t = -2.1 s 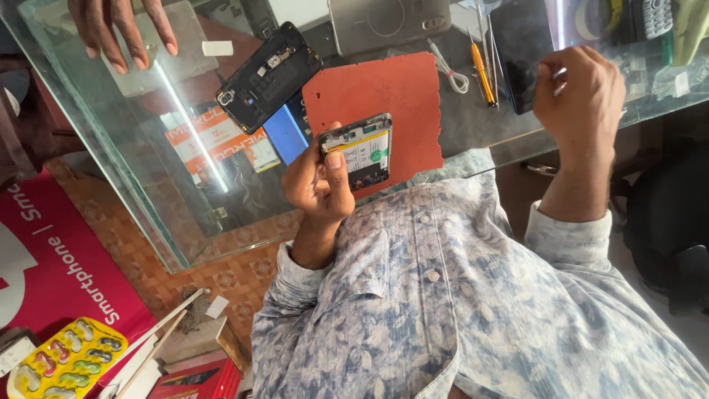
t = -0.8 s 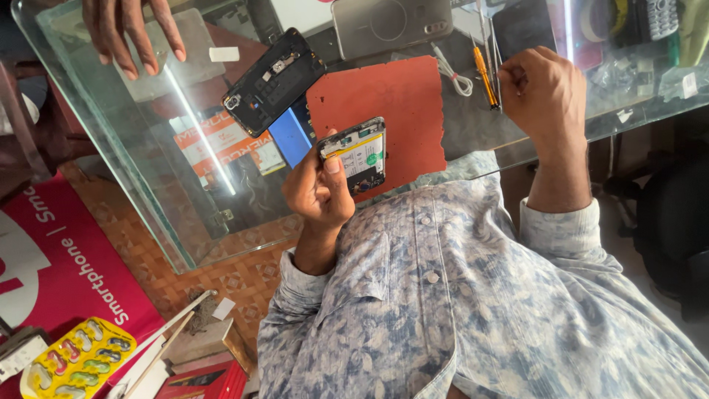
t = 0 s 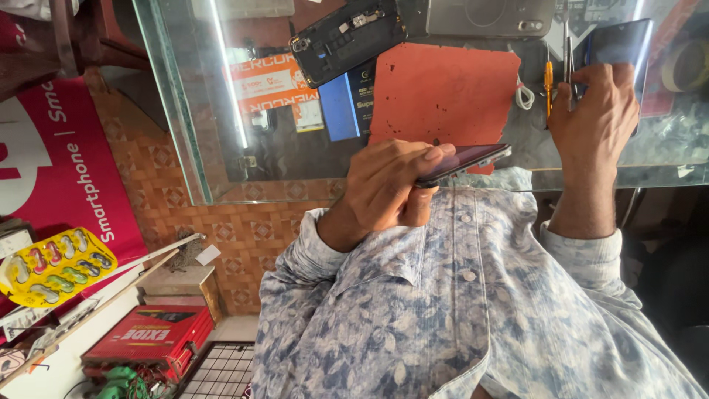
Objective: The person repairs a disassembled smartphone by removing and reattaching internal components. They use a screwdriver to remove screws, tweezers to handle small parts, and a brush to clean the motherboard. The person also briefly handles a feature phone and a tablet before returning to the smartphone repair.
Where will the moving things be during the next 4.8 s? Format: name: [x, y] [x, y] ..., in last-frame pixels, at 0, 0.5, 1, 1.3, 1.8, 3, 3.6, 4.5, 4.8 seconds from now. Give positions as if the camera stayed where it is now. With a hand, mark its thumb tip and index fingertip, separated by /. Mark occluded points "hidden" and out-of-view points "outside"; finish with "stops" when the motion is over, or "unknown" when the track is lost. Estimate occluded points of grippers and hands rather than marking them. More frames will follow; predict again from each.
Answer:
opened smartphone with exposed battery: [460, 162] [459, 166] [463, 161] [472, 163] [469, 162] [468, 154] [467, 150] [473, 185] [479, 191]
metal tweezers: [567, 58] [572, 101] [581, 196] [566, 204] [564, 206] [569, 199] [567, 204] [572, 54] [571, 51]
left hand: [428, 173]/[432, 144] [427, 176]/[430, 148] [434, 176]/[433, 147] [442, 179]/[438, 152] [440, 178]/[436, 152] [443, 175]/[438, 143] [443, 172]/[437, 143] [436, 211]/[448, 179] [431, 233]/[453, 189]
right hand: [570, 97]/[578, 89] [615, 89]/[616, 79] [559, 199]/[583, 176] [540, 184]/[588, 163] [530, 183]/[591, 151] [524, 180]/[575, 158] [534, 181]/[556, 159] [572, 80]/[576, 79] [568, 82]/[574, 78]

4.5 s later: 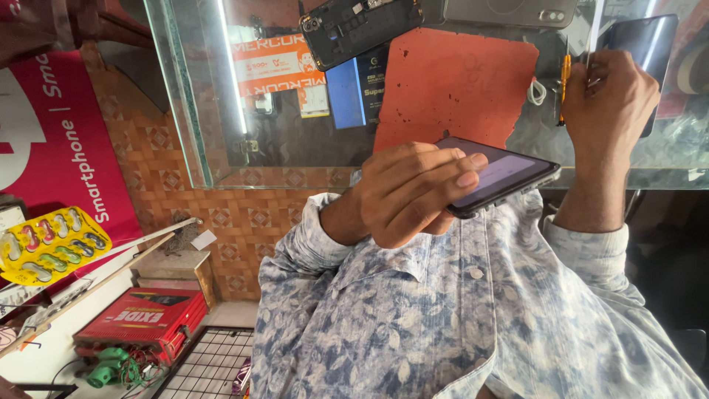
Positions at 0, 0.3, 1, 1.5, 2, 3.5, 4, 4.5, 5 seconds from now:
opened smartphone with exposed battery: [493, 175] [500, 181] [422, 103] [428, 98] [430, 93] [449, 81] [457, 62] [459, 73] [464, 81]
metal tweezers: [593, 44] [591, 41] [583, 33] [607, 23] stops
left hand: [452, 201]/[466, 168] [446, 224]/[472, 179] [407, 62]/[416, 61] [419, 62]/[413, 80] [418, 64]/[410, 35] [436, 69]/[424, 32] [440, 56]/[433, 25] [458, 46]/[449, 29] outside
right hand: [587, 73]/[591, 72] [582, 74]/[588, 71] [582, 64]/[589, 58] [468, 134]/[474, 119] [442, 139]/[440, 129] [448, 134]/[445, 123] [448, 119]/[450, 112] [479, 84]/[480, 81] [546, 52]/[541, 62]

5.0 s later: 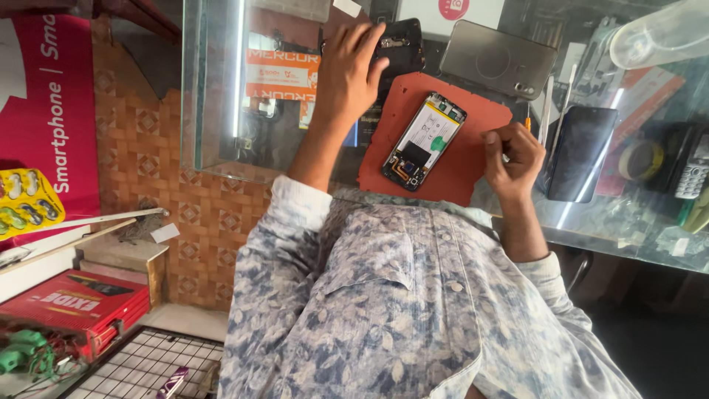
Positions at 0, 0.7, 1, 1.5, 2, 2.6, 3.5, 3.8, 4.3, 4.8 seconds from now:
metal tweezers: [546, 111] [546, 111] [546, 111] [546, 111] [546, 111] [546, 111] [546, 111] [553, 103] [608, 262] [572, 280]
small narrow black phone component: [392, 42] [402, 44] [403, 45] [405, 48] [418, 42] [521, 94] [538, 135] [533, 159] [547, 208] [547, 210]
left hand: [388, 60]/[383, 27] [390, 57]/[391, 22] [386, 57]/[392, 24] [380, 55]/[393, 29] [388, 51]/[395, 20] [436, 120]/[433, 94] [446, 145]/[456, 123] [457, 168]/[465, 144] [495, 232]/[495, 209] [500, 240]/[509, 208]
right hand: [492, 131]/[488, 138] [492, 130]/[492, 141] [491, 130]/[490, 140] [491, 129]/[490, 138] [491, 128]/[490, 140] [500, 129]/[496, 131] [539, 131]/[539, 133] [555, 130]/[561, 132] [571, 251]/[618, 237] [523, 263]/[555, 252]

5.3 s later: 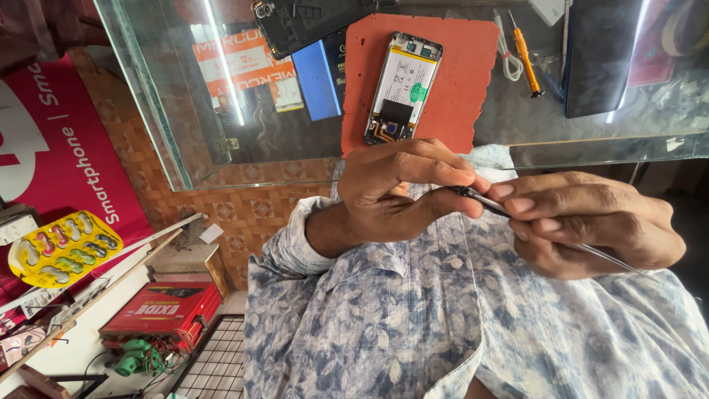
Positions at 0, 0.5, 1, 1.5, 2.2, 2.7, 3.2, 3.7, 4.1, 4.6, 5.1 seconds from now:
metal tweezers: [559, 236] [558, 237] [558, 239] [556, 238] [562, 239] [562, 234] [557, 236] [492, 205] [557, 241] [559, 235] [558, 234]
right hand: [512, 224]/[551, 219] [504, 225]/[537, 222] [499, 225]/[534, 222] [500, 220]/[533, 220] [500, 215]/[538, 222] [518, 222]/[561, 220] [506, 227]/[548, 226] [490, 237]/[525, 240] [520, 244]/[560, 233] [537, 242]/[573, 234] [515, 229]/[558, 230]

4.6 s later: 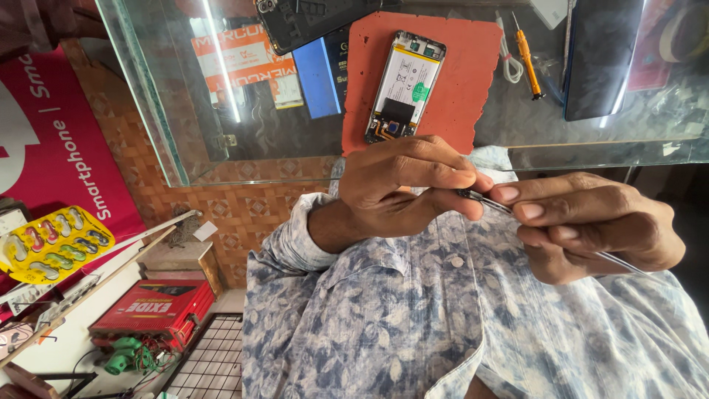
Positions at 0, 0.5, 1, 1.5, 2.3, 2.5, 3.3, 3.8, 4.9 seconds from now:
metal tweezers: [563, 235] [562, 234] [563, 232] [569, 233] [551, 231] [553, 230] [562, 235] [624, 229] [512, 84]
small narrow black phone component: [473, 196] [471, 195] [469, 195] [471, 200] [476, 188] [479, 190] [473, 189] [482, 192] [445, 105]
left hand: [475, 216]/[465, 178] [473, 217]/[463, 178] [472, 212]/[463, 180] [476, 218]/[465, 183] [484, 206]/[470, 174] [482, 206]/[470, 175] [476, 208]/[469, 175] [466, 206]/[457, 175] [443, 86]/[451, 74]
right hand: [540, 242]/[577, 234] [519, 229]/[562, 229] [521, 228]/[562, 228] [522, 231]/[561, 228] [514, 230]/[552, 228] [527, 231]/[555, 226] [516, 214]/[558, 225] [608, 222]/[614, 201] unknown

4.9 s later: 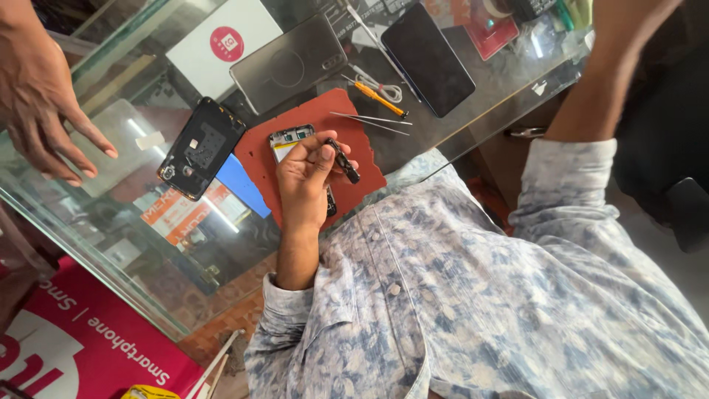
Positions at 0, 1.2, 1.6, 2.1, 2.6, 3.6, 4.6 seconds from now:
small narrow black phone component: [342, 161] [347, 167] [354, 190] [350, 179] [360, 190] stops
green toothbrush: hidden hidden hidden [491, 39] [404, 174] stops
left hand: [330, 150]/[333, 137] [341, 157]/[343, 137] [350, 179]/[351, 159] [346, 186]/[354, 164] [353, 189]/[365, 180] [356, 187]/[365, 180] [350, 182]/[362, 178]

